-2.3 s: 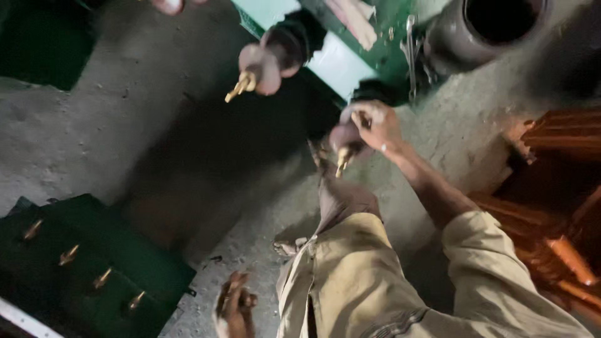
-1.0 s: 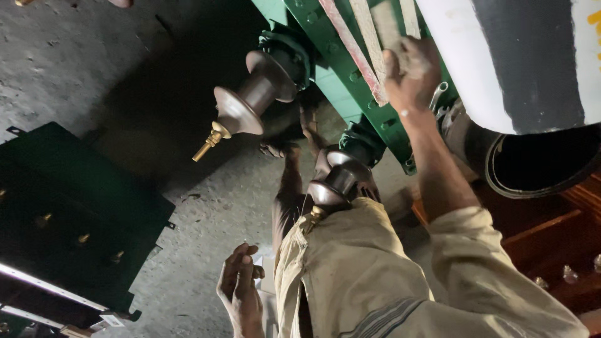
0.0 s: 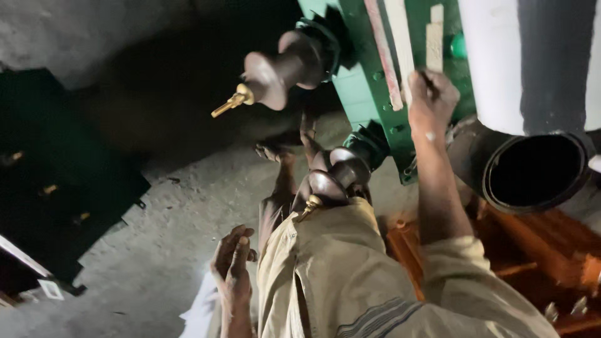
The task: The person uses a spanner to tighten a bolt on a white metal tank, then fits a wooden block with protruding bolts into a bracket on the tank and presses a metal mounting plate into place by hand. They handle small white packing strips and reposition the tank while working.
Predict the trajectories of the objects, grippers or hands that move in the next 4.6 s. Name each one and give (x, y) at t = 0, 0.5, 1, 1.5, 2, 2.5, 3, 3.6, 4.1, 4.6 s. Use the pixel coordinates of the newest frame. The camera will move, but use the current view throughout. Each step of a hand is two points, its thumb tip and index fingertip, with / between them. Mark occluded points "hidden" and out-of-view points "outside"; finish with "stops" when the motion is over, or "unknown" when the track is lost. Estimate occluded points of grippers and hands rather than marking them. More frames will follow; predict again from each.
pale flat strip: (434, 49) (205, 252) (158, 329) outside outside outside outside outside stops
left hand: (243, 239)/(244, 229) (166, 273)/(147, 251) (139, 334)/(133, 326) outside outside outside outside outside outside outside
right hand: (413, 71)/(413, 71) (233, 258)/(231, 250) (141, 333)/(165, 323) outside outside outside outside outside stops

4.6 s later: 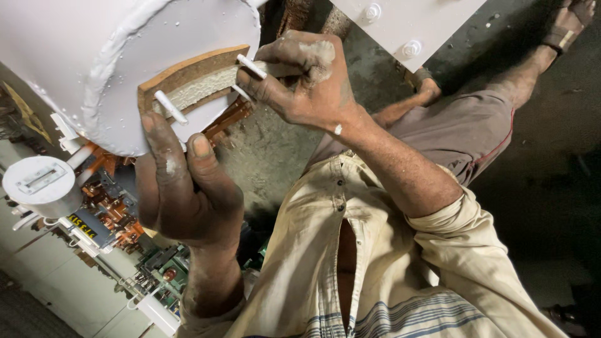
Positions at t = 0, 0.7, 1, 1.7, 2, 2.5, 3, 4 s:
pale flat strip: (207, 87) (209, 85) (218, 77) (379, 176) (398, 216) hidden hidden (334, 286)
left hand: (188, 144)/(149, 116) (194, 142)/(155, 112) (216, 142)/(159, 112) (359, 194)/(373, 168) (384, 215)/(384, 206) (372, 231)/(370, 220) (347, 220)/(346, 214) (343, 304)/(352, 285)
right hand: (244, 77)/(257, 62) (252, 75)/(263, 61) (262, 65)/(270, 55) (389, 184)/(412, 184) (395, 221)/(409, 223) (378, 233)/(385, 234) (347, 224)/(351, 222) (294, 309)/(293, 308)

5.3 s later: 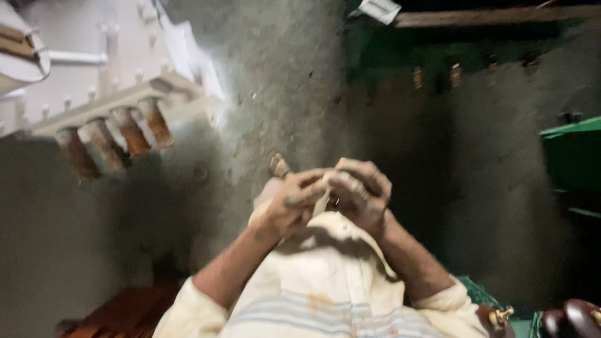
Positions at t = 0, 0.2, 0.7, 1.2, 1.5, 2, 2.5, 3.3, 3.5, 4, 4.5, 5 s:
pale flat strip: (324, 192) (294, 148) (270, 48) (361, 14) (388, 8) (388, 7) (388, 7) hidden hidden hidden hidden hidden
brown slotted cork gasket: hidden hidden hidden hidden hidden outside outside outside outside (114, 52) (109, 57) (158, 138)
left hand: (320, 184)/(338, 175) (291, 137)/(312, 131) (242, 24)/(258, 17) (352, 15)/(349, 6) (348, 38)/(332, 35) (293, 103)/(283, 107) (277, 129)/(271, 131) (267, 11)/(265, 21) (234, 18)/(231, 26) (157, 72)/(154, 82) (151, 65)/(156, 73) (177, 139)/(183, 139)
right hand: (320, 196)/(333, 178) (298, 134)/(302, 124) (313, 63)/(308, 53) (360, 16)/outside (386, 12)/outside outside outside outside outside (113, 37)/(112, 40) (110, 48)/(112, 53) (167, 129)/(167, 125)

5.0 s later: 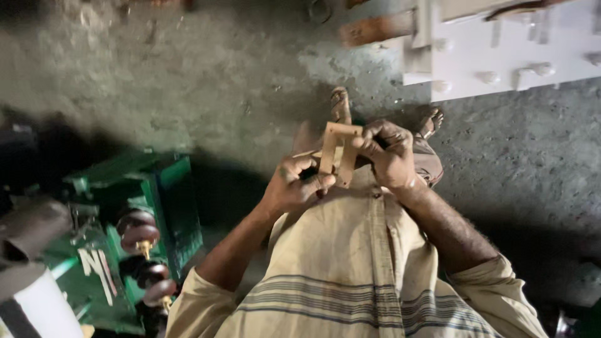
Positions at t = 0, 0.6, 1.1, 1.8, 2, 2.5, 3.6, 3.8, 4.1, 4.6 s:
brown slotted cork gasket: (340, 155) (324, 130) (318, 138) (319, 139) (327, 144) (319, 147) (396, 158) (402, 165) (381, 142) (518, 65)
left hand: (333, 178)/(334, 175) (304, 165)/(313, 148) (309, 171)/(313, 166) (308, 169)/(301, 168) (294, 155)/(286, 153) (323, 159)/(322, 151) (391, 178)/(390, 162) (401, 168)/(407, 149) (370, 139)/(377, 129) (492, 68)/(498, 46)
right hand: (356, 140)/(362, 141) (332, 160)/(327, 161) (331, 163)/(327, 169) (331, 168)/(323, 170) (338, 175)/(330, 174) (338, 182)/(340, 168) (418, 160)/(423, 139) (408, 158)/(413, 145) (387, 143)/(396, 128) (531, 66)/(547, 59)

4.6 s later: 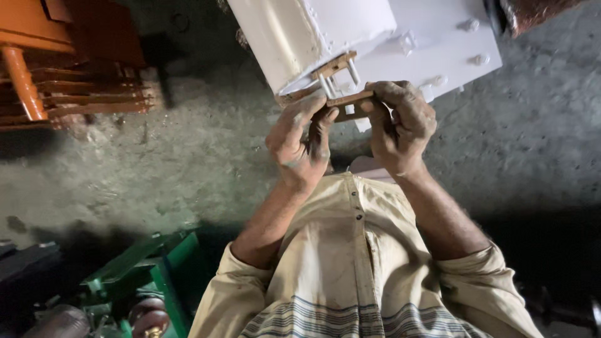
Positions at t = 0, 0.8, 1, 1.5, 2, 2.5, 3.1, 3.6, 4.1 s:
brown slotted cork gasket: (349, 103) (345, 97) (346, 94) (339, 88) (334, 99) (324, 94) (341, 102) (334, 127) (321, 104)
left hand: (332, 111)/(317, 99) (325, 114)/(320, 102) (327, 104)/(318, 93) (326, 103)/(316, 102) (328, 112)/(321, 115) (324, 117)/(308, 109) (324, 110)/(320, 110) (319, 135)/(308, 128) (322, 117)/(318, 128)
right hand: (366, 100)/(372, 92) (362, 85)/(368, 73) (362, 79)/(364, 74) (350, 76)/(363, 72) (354, 82)/(353, 81) (364, 108)/(371, 98) (359, 94)/(358, 95) (355, 104)/(352, 99) (336, 114)/(330, 114)

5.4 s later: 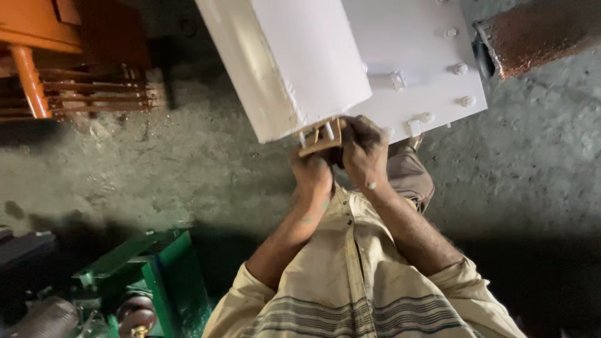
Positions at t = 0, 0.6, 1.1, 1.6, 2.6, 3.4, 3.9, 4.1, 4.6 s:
brown slotted cork gasket: (321, 141) (326, 122) (326, 120) (324, 123) (326, 141) (310, 131) (310, 131) (305, 131) (297, 139)
left hand: (325, 147)/(330, 129) (319, 126)/(330, 132) (318, 127)/(326, 121) (309, 142)/(326, 146) (318, 153)/(335, 158) (281, 175)/(293, 172) (305, 152)/(315, 147) (301, 154)/(309, 147) (292, 153)/(303, 147)
right hand: (341, 123)/(336, 122) (341, 124)/(337, 125) (335, 118)/(334, 117) (338, 132)/(339, 132) (336, 137)/(338, 149) (392, 159)/(378, 162) (339, 143)/(342, 135) (332, 136)/(333, 127) (324, 147)/(324, 129)

